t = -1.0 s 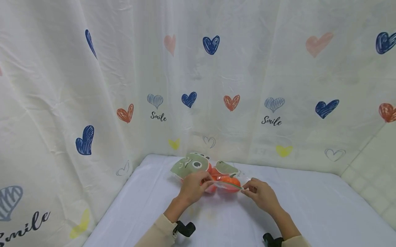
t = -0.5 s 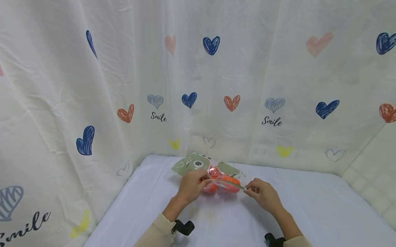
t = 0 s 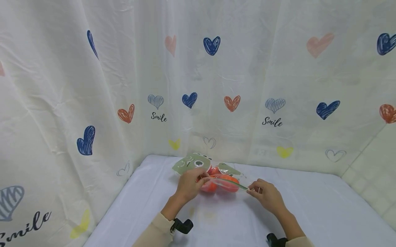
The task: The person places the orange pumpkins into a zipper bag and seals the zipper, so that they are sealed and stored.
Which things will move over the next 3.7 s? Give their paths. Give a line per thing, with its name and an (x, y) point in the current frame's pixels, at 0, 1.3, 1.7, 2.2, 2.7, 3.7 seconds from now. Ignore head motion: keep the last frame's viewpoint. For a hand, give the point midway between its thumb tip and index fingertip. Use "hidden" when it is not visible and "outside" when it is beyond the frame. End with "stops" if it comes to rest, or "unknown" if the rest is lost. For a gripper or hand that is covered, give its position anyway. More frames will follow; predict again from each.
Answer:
left hand: (215, 180) (211, 176) (209, 175) (209, 174) (211, 175) (231, 203)
right hand: (254, 192) (260, 193) (261, 193) (263, 193) (263, 189) (254, 190)

